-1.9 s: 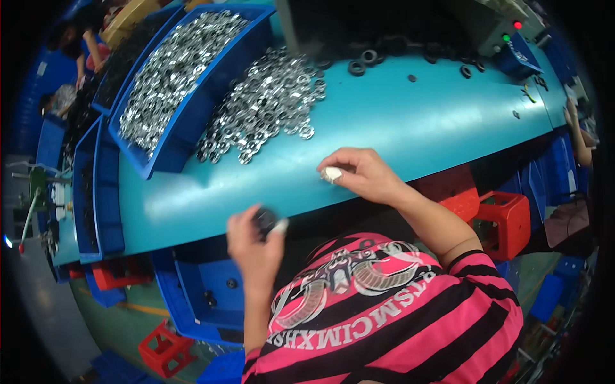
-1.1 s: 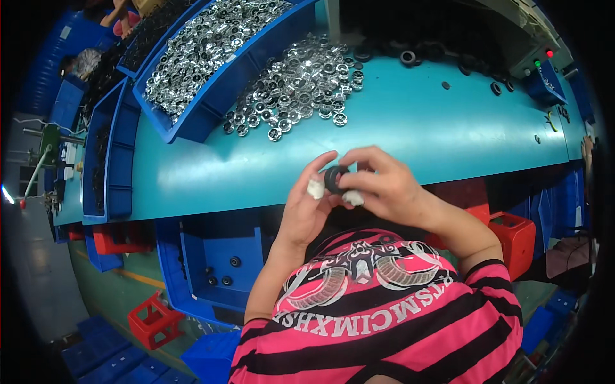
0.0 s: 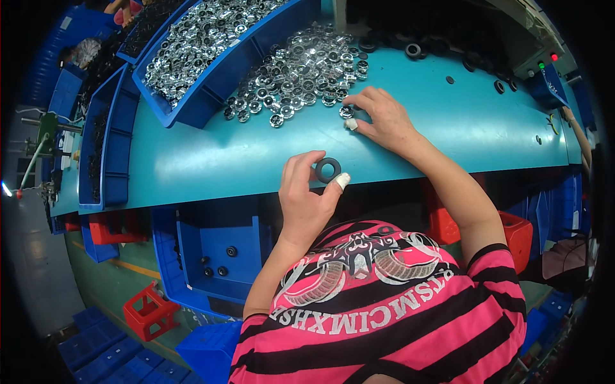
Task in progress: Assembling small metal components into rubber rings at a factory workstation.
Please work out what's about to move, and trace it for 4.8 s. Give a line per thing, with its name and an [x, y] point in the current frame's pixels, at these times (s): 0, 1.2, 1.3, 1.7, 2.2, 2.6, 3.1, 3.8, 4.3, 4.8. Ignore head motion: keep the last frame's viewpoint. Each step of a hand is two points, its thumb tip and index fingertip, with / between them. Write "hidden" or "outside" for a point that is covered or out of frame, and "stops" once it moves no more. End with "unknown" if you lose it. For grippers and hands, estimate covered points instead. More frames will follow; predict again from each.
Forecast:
black rubber ring: [328, 170] [331, 161] [332, 159] [332, 163] [319, 167] [331, 164] [333, 163] [277, 191] hidden hidden
chrome metal hub: [347, 112] [342, 161] [340, 161] [336, 167] [318, 169] [329, 166] [331, 166] [273, 193] hidden hidden
pile of black rubber rings: [437, 36] [437, 36] [437, 36] [437, 36] [437, 36] [437, 36] [437, 36] [437, 36] [437, 36] [426, 26]
left hand: [340, 178]/[322, 156] [322, 163]/[328, 146] [323, 164]/[330, 147] [342, 168]/[342, 149] [315, 165]/[321, 154] [328, 163]/[333, 151] [335, 167]/[331, 147] [284, 206]/[270, 179] [269, 207]/[267, 185] [418, 174]/[428, 169]
right hand: [355, 123]/[351, 104] [349, 171]/[339, 147] [348, 171]/[339, 146] [347, 174]/[333, 150] [340, 185]/[333, 163] [346, 172]/[340, 160] [346, 171]/[342, 162] [360, 138]/[356, 136] [413, 42]/[419, 28] outside

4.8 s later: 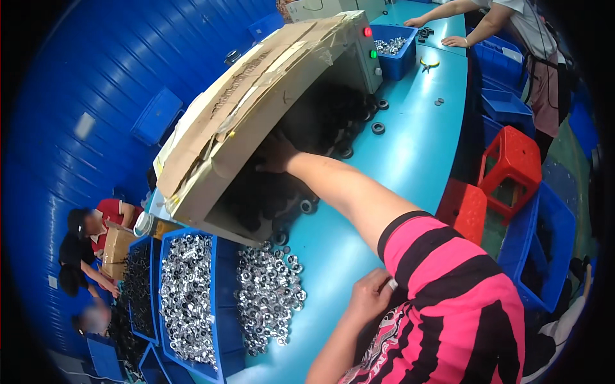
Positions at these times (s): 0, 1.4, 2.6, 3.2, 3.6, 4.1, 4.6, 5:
pile of black rubber rings: [298, 149] [301, 157] [294, 165] [296, 162] [295, 163] [301, 165] [299, 165] [295, 164]
right hand: [256, 167]/[251, 146] [262, 127]/[261, 103] [257, 130]/[257, 103] stops

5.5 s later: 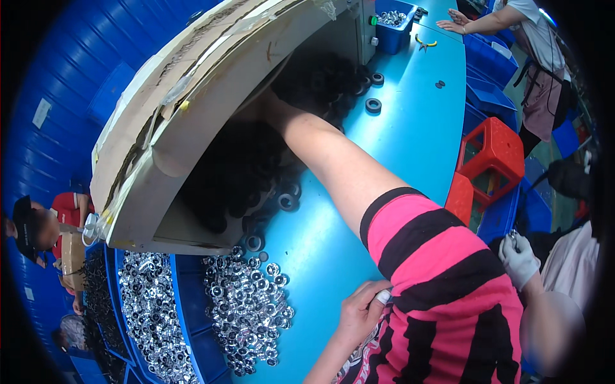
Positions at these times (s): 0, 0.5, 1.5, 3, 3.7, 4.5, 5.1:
left hand: [385, 292]/[388, 285] [376, 297]/[376, 290] [385, 289]/[390, 279] [381, 294]/[385, 286] stops
right hand: [218, 102]/[217, 77] [216, 107]/[217, 75] [217, 120]/[212, 86] [214, 110]/[216, 71] [220, 113]/[213, 92] [219, 106]/[223, 74] [227, 114]/[221, 91]

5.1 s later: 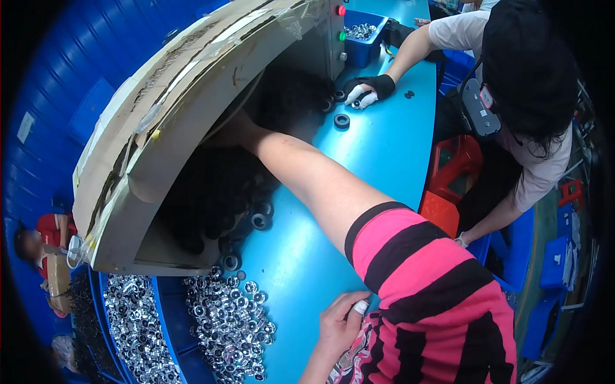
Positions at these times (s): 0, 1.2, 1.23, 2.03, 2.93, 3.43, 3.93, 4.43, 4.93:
pile of black rubber rings: [238, 168] [233, 166] [232, 166] [246, 154] [245, 160] [241, 152] [240, 151] [240, 159] [241, 157]
right hand: [198, 138]/[192, 115] [191, 127]/[190, 98] [192, 126]/[190, 99] [252, 91]/[253, 82] [247, 83]/[257, 70] [244, 114]/[244, 90] [242, 90]/[247, 70] [243, 113]/[239, 90] [237, 90]/[239, 67]

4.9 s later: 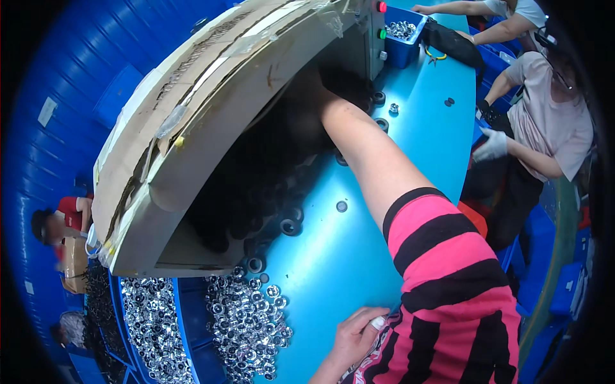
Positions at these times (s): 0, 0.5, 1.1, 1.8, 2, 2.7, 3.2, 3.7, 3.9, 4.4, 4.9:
pile of black rubber rings: [274, 154] [274, 154] [270, 159] [273, 162] [264, 163] [275, 180] [261, 179] [271, 184] [280, 174] [284, 167] [269, 209]
left hand: [380, 319]/[384, 311] [378, 317]/[384, 310] [379, 317]/[384, 309] [381, 314]/[387, 304] [376, 314]/[381, 303] [383, 307]/[389, 296] [385, 305]/[391, 294] [383, 304]/[390, 295] [382, 304]/[387, 295] [385, 306]/[389, 296] [286, 317]/[302, 292]
right hand: [272, 84]/[274, 60] [277, 107]/[275, 83] [277, 94]/[279, 73] [283, 104]/[282, 85] [299, 119]/[292, 104] [292, 241]/[269, 222] [255, 199]/[235, 192] [269, 267]/[248, 260] [268, 262]/[253, 247] [272, 216]/[255, 199] [303, 305]/[278, 293]

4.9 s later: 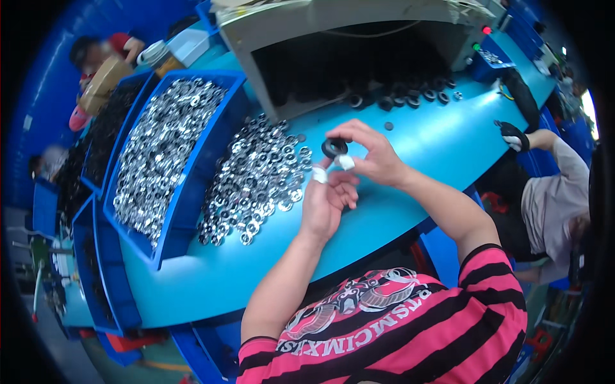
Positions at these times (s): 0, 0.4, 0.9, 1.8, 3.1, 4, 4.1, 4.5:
black rubber ring: [334, 147] [281, 186] [279, 187] [276, 187] [285, 186] [287, 187] [281, 188] [282, 192]
chrome metal hub: hidden [305, 153] [306, 162] [298, 172] [295, 186] [288, 189] [282, 189] [283, 192]
left hand: [317, 167]/[340, 157] [253, 179]/[286, 170] [251, 181]/[284, 173] [255, 183]/[279, 174] [284, 185]/[289, 170] [291, 187]/[288, 171] [284, 186]/[284, 173] [283, 188]/[283, 178]
right hand: [341, 161]/[330, 137] [310, 161]/[299, 142] [314, 167]/[302, 154] [306, 177]/[291, 162] [301, 185]/[295, 176] [304, 190]/[297, 180] [304, 183]/[294, 169] [301, 200]/[287, 185]

